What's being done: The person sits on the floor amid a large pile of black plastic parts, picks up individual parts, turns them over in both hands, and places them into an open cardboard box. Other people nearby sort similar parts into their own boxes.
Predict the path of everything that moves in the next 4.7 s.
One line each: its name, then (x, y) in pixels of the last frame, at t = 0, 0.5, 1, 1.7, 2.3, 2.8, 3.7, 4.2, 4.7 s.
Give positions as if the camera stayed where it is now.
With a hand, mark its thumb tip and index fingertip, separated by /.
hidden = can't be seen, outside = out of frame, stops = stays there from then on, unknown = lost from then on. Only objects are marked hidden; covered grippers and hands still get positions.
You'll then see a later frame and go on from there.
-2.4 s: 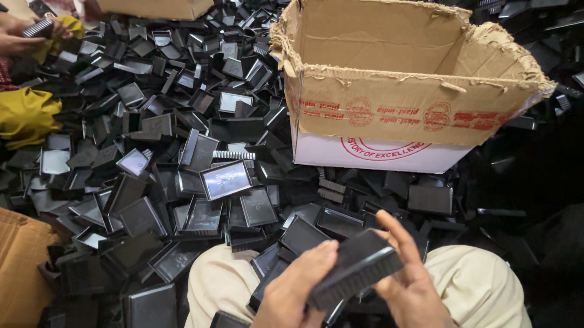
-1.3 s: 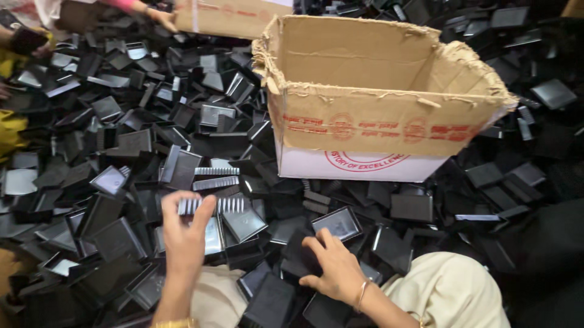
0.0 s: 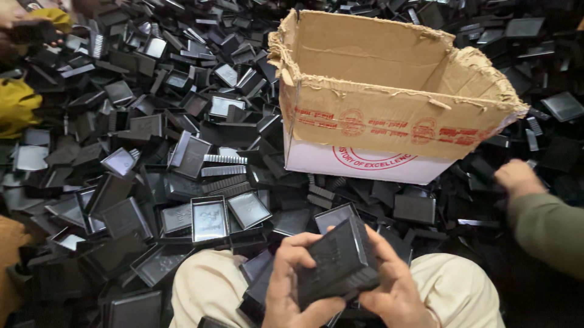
black plastic case half: (334, 262) (351, 274) (393, 134) hidden hidden hidden hidden hidden hidden
black plastic case half: (363, 255) (369, 279) (395, 139) hidden hidden hidden hidden hidden hidden
black plastic case half: (248, 210) (248, 210) (248, 210) (236, 213) (320, 255) (331, 269) (429, 37) hidden hidden
black plastic case half: (337, 219) (337, 219) (337, 219) (343, 225) (355, 263) (365, 265) (430, 44) hidden hidden
black plastic case half: hidden hidden hidden hidden hidden hidden (319, 234) (317, 243) (356, 248)
left hand: (333, 303)/(307, 260) (359, 327)/(346, 266) (289, 221)/(285, 201) (256, 237)/(242, 209) (311, 300)/(310, 253) (322, 311)/(324, 270) (287, 216)/(283, 199) (308, 236)/(287, 213) (309, 226)/(296, 207)
right hand: (359, 298)/(353, 227) (372, 285)/(359, 226) (418, 161)/(423, 140) (347, 255)/(339, 223) (350, 298)/(353, 226) (353, 310)/(358, 229) (406, 119)/(429, 84) (339, 259)/(334, 250) (361, 268)/(368, 228)

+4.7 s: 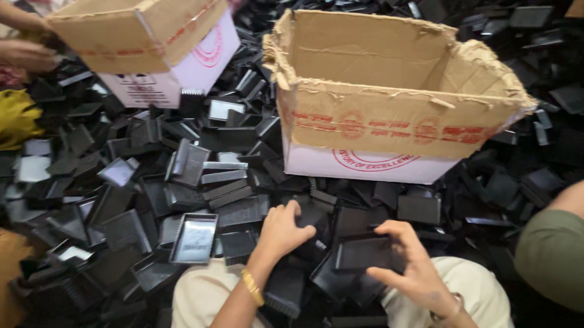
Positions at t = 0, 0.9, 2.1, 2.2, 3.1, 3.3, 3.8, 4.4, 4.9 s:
black plastic case half: (310, 217) (352, 274) (425, 59) (430, 47) hidden hidden hidden hidden hidden
black plastic case half: (363, 253) (386, 279) (424, 65) (429, 52) hidden hidden hidden hidden hidden
black plastic case half: hidden hidden hidden hidden (310, 216) (327, 242) (349, 262) (368, 273) (371, 72)
black plastic case half: hidden hidden (335, 261) (335, 261) (356, 264) (368, 274) (366, 278) (370, 280) (375, 75)
left hand: (314, 230)/(300, 210) (344, 314)/(349, 271) (304, 190)/(299, 173) (303, 195)/(299, 179) (313, 238)/(302, 191) (339, 266)/(318, 208) (363, 292)/(333, 256) (342, 288)/(340, 252) (311, 213)/(303, 200)
right hand: (370, 273)/(375, 232) (384, 310)/(398, 238) (407, 121)/(450, 83) (373, 167)/(383, 143) (369, 295)/(371, 266) (376, 296)/(380, 245) (378, 302)/(394, 239) (381, 287)/(378, 253) (368, 190)/(383, 171)

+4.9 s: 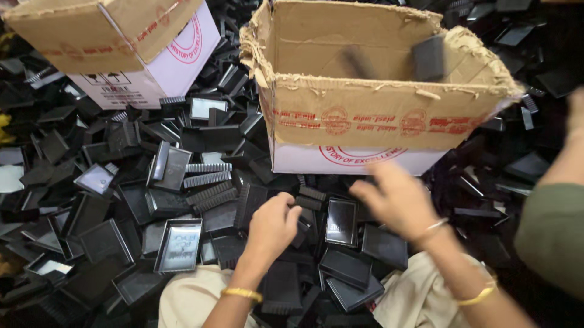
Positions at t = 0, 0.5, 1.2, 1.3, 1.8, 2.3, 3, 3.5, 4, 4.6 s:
black plastic case half: (290, 218) (292, 215) (331, 237) (337, 250) (333, 255) (357, 250) (353, 54) hidden hidden hidden
black plastic case half: hidden (352, 222) (364, 255) (352, 278) (360, 259) (361, 258) (354, 61) hidden hidden hidden
black plastic case half: hidden hidden hidden hidden hidden hidden hidden (329, 239) (334, 248) (330, 266)
black plastic case half: hidden hidden hidden hidden hidden hidden (344, 217) (350, 256) (361, 241) (356, 261)
left hand: (301, 212)/(292, 198) (312, 231)/(303, 218) (304, 226)/(310, 233) (310, 229)/(315, 236) (350, 287)/(339, 241) (336, 282)/(336, 243) (326, 229)/(315, 221) (314, 226)/(320, 199) (346, 273)/(327, 222) (340, 296)/(332, 255)
right hand: (357, 186)/(372, 166) (353, 225)/(367, 193) (365, 280)/(373, 221) (358, 290)/(360, 228) (356, 292)/(366, 223) (376, 264)/(377, 218) (346, 231)/(359, 210) (364, 258)/(363, 209) (359, 269)/(368, 211) (355, 301)/(364, 224)

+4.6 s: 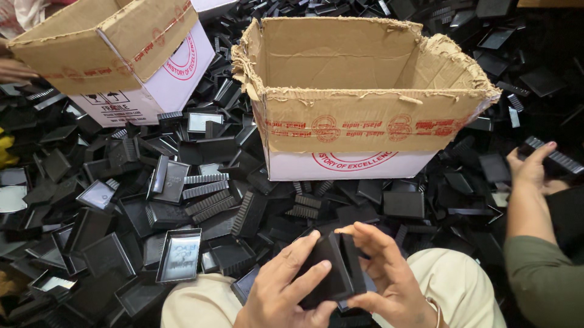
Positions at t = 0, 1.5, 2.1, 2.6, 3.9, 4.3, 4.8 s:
black plastic case half: hidden (292, 244) (338, 246) (342, 260) hidden hidden hidden
black plastic case half: hidden (328, 237) (354, 259) (354, 266) hidden hidden hidden
left hand: (336, 300)/(326, 259) (298, 274)/(315, 245) (341, 279)/(322, 238) (339, 298)/(333, 247) (344, 248)/(336, 241) (350, 246)/(347, 234) (369, 254)/(368, 223)
right hand: (352, 305)/(358, 228) (344, 254)/(340, 234) (362, 261)/(368, 202) (367, 258)/(374, 201) (353, 236)/(337, 217) (353, 231)/(339, 203) (432, 222)/(447, 185)

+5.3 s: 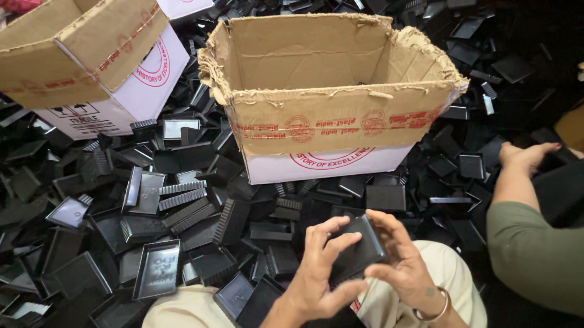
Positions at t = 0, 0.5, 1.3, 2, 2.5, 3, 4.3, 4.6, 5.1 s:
black plastic case half: (352, 248) (350, 150) hidden hidden hidden hidden hidden hidden hidden
black plastic case half: (374, 242) (355, 156) hidden hidden hidden hidden hidden hidden hidden
black plastic case: hidden hidden (341, 221) (291, 94) hidden hidden hidden hidden hidden
black plastic case half: hidden hidden (335, 190) (390, 221) (383, 228) (360, 222) (343, 254) (343, 246) (335, 242)
black plastic case half: hidden hidden hidden hidden hidden hidden (326, 249) (332, 249) (330, 237)
left hand: (366, 286)/(354, 235) (317, 226)/(302, 200) (360, 244)/(350, 224) (274, 127)/(270, 101) (303, 212)/(291, 201) (318, 221)/(313, 199) (333, 264)/(316, 226) (338, 273)/(322, 234) (320, 267)/(314, 241)
right hand: (367, 270)/(373, 211) (380, 177)/(386, 152) (360, 204)/(330, 189) (421, 205)/(409, 185) (400, 212)/(392, 191) (357, 237)/(369, 197) (356, 247)/(348, 207) (354, 252)/(348, 207) (353, 248)/(347, 215)

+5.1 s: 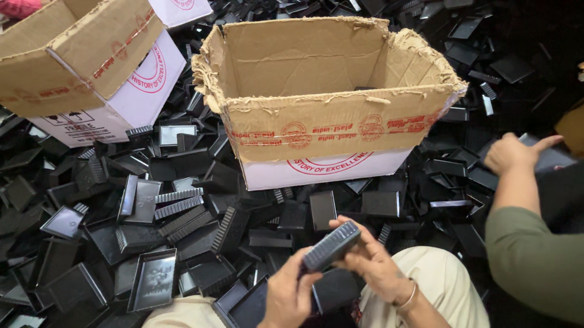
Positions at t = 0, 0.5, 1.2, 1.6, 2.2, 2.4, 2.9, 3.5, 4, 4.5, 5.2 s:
black plastic case half: (334, 249) (358, 35) hidden hidden hidden hidden hidden hidden hidden hidden hidden
black plastic case half: (329, 243) (354, 34) hidden hidden hidden hidden hidden hidden hidden hidden hidden
black plastic case half: hidden (292, 215) (299, 211) (311, 213) (320, 235) (312, 216) (335, 65) hidden hidden hidden hidden
black plastic case half: (323, 210) (323, 210) (328, 212) (326, 229) (329, 235) (316, 223) (337, 67) hidden hidden hidden hidden
black plastic case half: (153, 280) (153, 280) (153, 280) (153, 280) (153, 280) (153, 280) (153, 280) (157, 282) (226, 264) (268, 280) (270, 235)
black plastic case half: hidden hidden hidden hidden hidden hidden hidden (304, 236) (290, 252) (305, 275) (288, 238)
left hand: (319, 275)/(313, 248) (287, 235)/(280, 218) (311, 224)/(294, 209) (317, 231)/(304, 205) (336, 268)/(315, 219) (316, 246)/(303, 222) (240, 231)/(232, 215) (190, 297)/(163, 267) (249, 285)/(227, 247) (287, 311)/(280, 261) (272, 258)/(258, 231)
right hand: (353, 254)/(346, 221) (338, 138)/(348, 129) (321, 233)/(326, 201) (331, 226)/(328, 199) (336, 226)/(330, 196) (337, 221)/(330, 196) (330, 165)/(334, 157) (305, 251)/(307, 225) (307, 280)/(288, 231) (313, 292)/(305, 215) (311, 220)/(312, 205)

